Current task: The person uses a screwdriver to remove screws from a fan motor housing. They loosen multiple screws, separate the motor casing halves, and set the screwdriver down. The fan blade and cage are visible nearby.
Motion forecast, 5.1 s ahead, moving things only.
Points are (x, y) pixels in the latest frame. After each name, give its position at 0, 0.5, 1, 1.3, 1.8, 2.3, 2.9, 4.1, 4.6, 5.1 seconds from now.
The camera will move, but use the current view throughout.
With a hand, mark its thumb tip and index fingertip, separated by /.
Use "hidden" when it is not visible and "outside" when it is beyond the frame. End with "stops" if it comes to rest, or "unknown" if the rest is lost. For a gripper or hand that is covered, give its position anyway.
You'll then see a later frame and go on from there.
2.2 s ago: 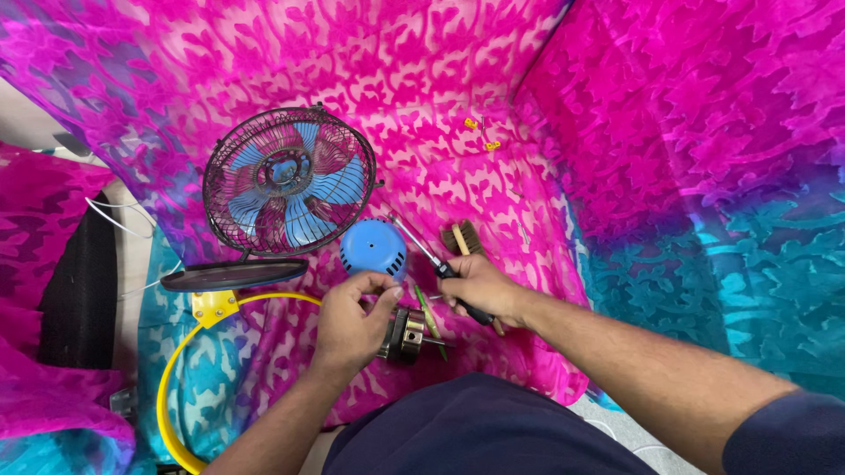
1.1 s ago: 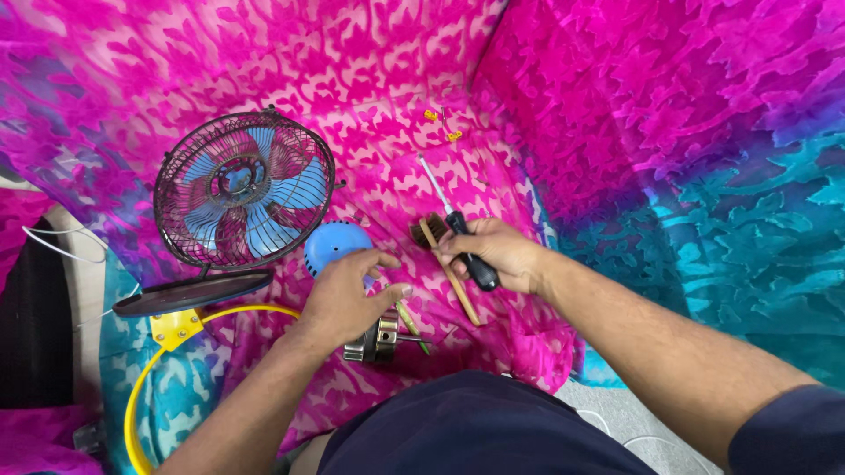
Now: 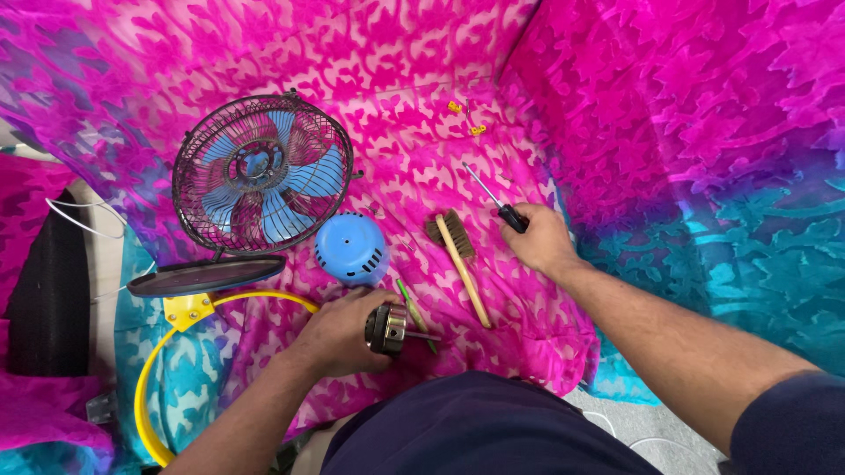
black-handled screwdriver: (504, 211) (446, 226) (468, 147) (468, 124) (426, 200) (424, 229) (427, 228) (428, 217) (409, 209) (412, 213)
metal fan motor: (383, 329) (384, 267) (393, 179) (368, 172) (293, 190) (291, 203) (286, 203) (318, 240) (283, 196) (268, 185)
left hand: (385, 367)/(395, 304) (403, 301)/(380, 230) (412, 240)/(391, 139) (345, 172)/(291, 119) (305, 169)/(274, 136) (305, 184)/(266, 154) (317, 186)/(274, 158) (335, 214)/(313, 198) (272, 169)/(251, 153) (263, 162)/(227, 139)
right hand: (503, 227)/(510, 222) (423, 256)/(433, 262) (437, 156)/(409, 157) (416, 156)/(448, 171) (431, 227)/(441, 251) (435, 251)/(468, 273) (430, 238)/(459, 272) (449, 241)/(455, 230) (438, 238)/(430, 222) (442, 242)/(436, 239)

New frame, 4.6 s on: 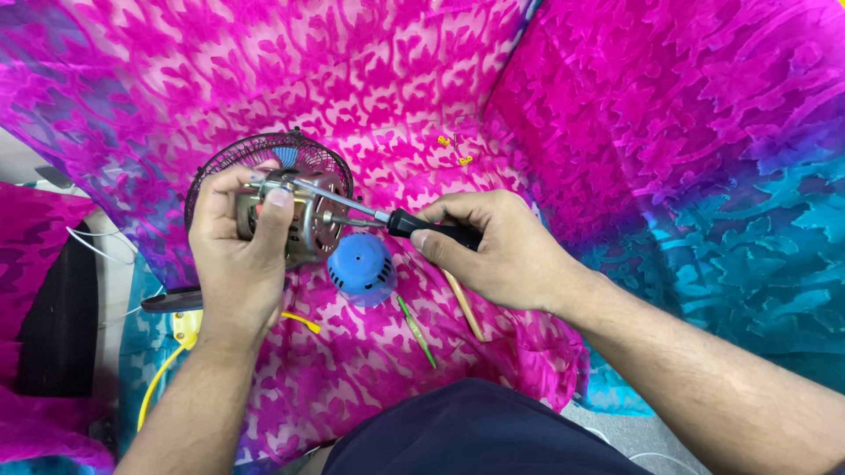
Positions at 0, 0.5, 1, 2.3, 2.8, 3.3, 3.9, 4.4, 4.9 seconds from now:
black-handled screwdriver: (395, 222) (396, 224) (398, 224) (399, 254) (399, 264) (409, 262) (411, 276) stops
metal fan motor: (291, 215) (279, 203) (282, 208) (300, 267) (306, 270) (313, 277) (325, 291) stops
left hand: (282, 194)/(265, 181) (276, 185)/(248, 169) (284, 194)/(254, 179) (303, 245)/(290, 231) (304, 249)/(294, 233) (314, 253)/(306, 239) (300, 263)/(310, 255) (299, 273)/(307, 262) (298, 273)/(308, 262)
right hand: (419, 244)/(412, 233) (421, 246)/(417, 246) (422, 246)/(413, 234) (424, 271)/(423, 249) (416, 276)/(439, 287) (428, 267)/(452, 277) (422, 294)/(447, 285) (427, 282)/(454, 290) (423, 283)/(452, 293)

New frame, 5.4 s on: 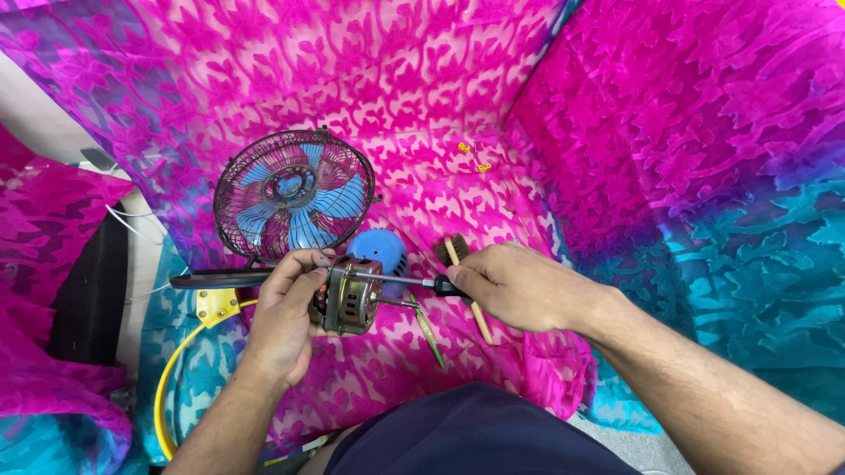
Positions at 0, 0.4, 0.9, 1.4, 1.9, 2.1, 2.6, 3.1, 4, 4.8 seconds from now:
black-handled screwdriver: (434, 284) (434, 283) (433, 285) (436, 288) (438, 290) (434, 294) (438, 294) (436, 290) (458, 320) (457, 321)
metal fan motor: (345, 294) (345, 294) (344, 295) (347, 299) (348, 303) (349, 304) (349, 303) (350, 301) (386, 341) (390, 343)
left hand: (321, 270)/(330, 261) (319, 270)/(327, 262) (319, 270)/(329, 262) (323, 272)/(332, 263) (326, 273)/(334, 270) (326, 276)/(336, 271) (328, 273)/(338, 268) (325, 273)/(335, 268) (383, 316)/(385, 314) (389, 316)/(384, 315)
right hand: (450, 277)/(477, 297) (435, 304)/(449, 282) (447, 301)/(463, 295) (439, 315)/(464, 281) (441, 306)/(466, 286) (445, 299)/(470, 312) (443, 313)/(471, 298) (446, 293)/(473, 305) (459, 302)/(493, 327) (461, 328)/(488, 326)

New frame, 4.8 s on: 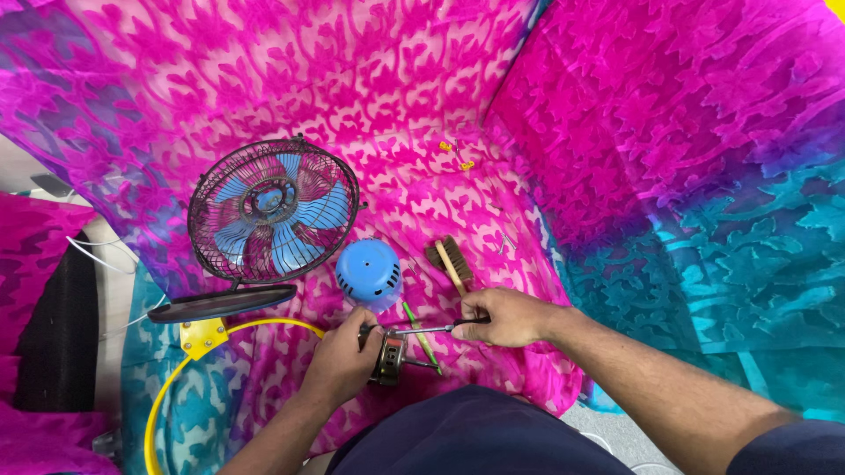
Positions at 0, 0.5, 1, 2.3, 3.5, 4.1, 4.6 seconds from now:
right hand: (456, 335)/(482, 330) (454, 326)/(479, 333) (452, 321)/(473, 331) (451, 315)/(481, 337) (459, 334)/(478, 318) (460, 342)/(480, 321) (458, 334)/(479, 332)

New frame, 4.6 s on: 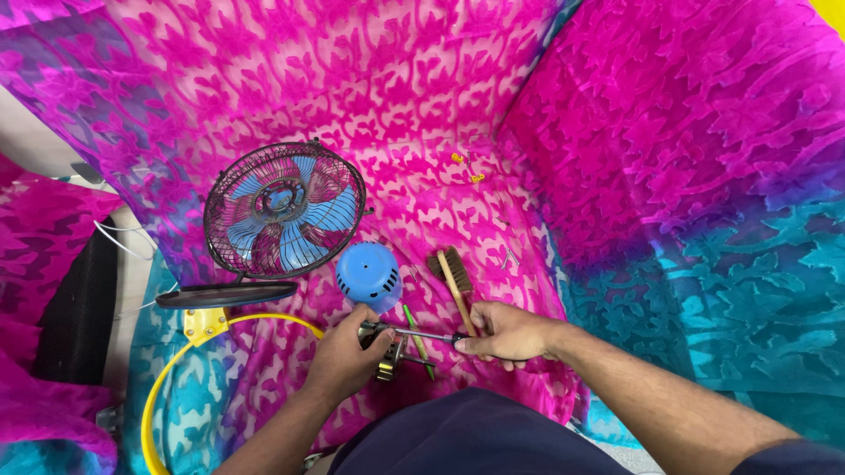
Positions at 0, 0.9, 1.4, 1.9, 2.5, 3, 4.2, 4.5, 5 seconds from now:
left hand: (391, 333)/(376, 333) (372, 322)/(379, 327) stops
right hand: (456, 343)/(478, 342) (456, 325)/(483, 353) (455, 323)/(481, 354) (457, 325)/(481, 352) (453, 328)/(481, 352) (453, 336)/(467, 334) (451, 336)/(473, 357) (452, 358)/(477, 339) (456, 358)/(481, 340)

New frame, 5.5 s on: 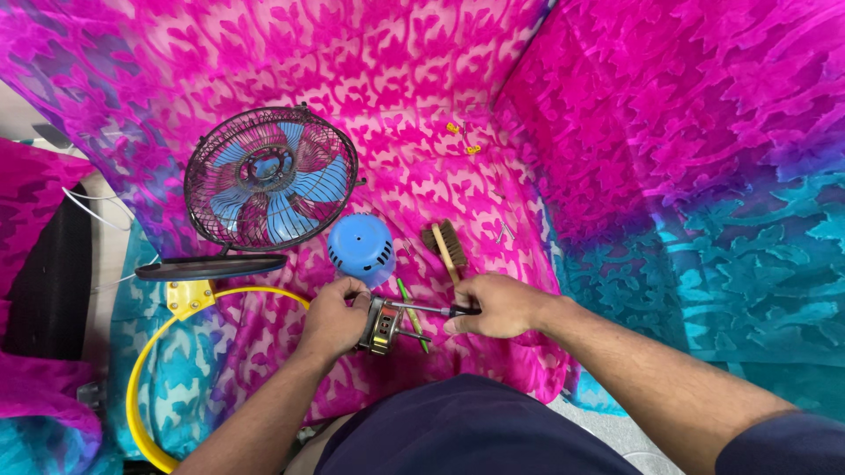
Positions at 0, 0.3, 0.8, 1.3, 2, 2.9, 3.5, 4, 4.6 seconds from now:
black-handled screwdriver: (449, 311) (451, 308) (450, 305) (451, 305) (446, 309) (454, 307) (464, 298) (419, 300) (414, 301)
left hand: (366, 296)/(370, 296) (366, 297)/(368, 296) (367, 295)/(369, 297) (367, 294)/(368, 297) (366, 294)/(368, 295) (367, 292)/(366, 294) (372, 300)/(367, 299) (382, 305)/(376, 304) (384, 304)/(382, 305)
right hand: (450, 331)/(471, 319) (452, 328)/(471, 306) (457, 324)/(470, 301) (454, 322)/(477, 302) (443, 304)/(464, 314) (462, 325)/(467, 303) (467, 318)/(468, 303) (406, 322)/(411, 318) (403, 319)/(411, 323)

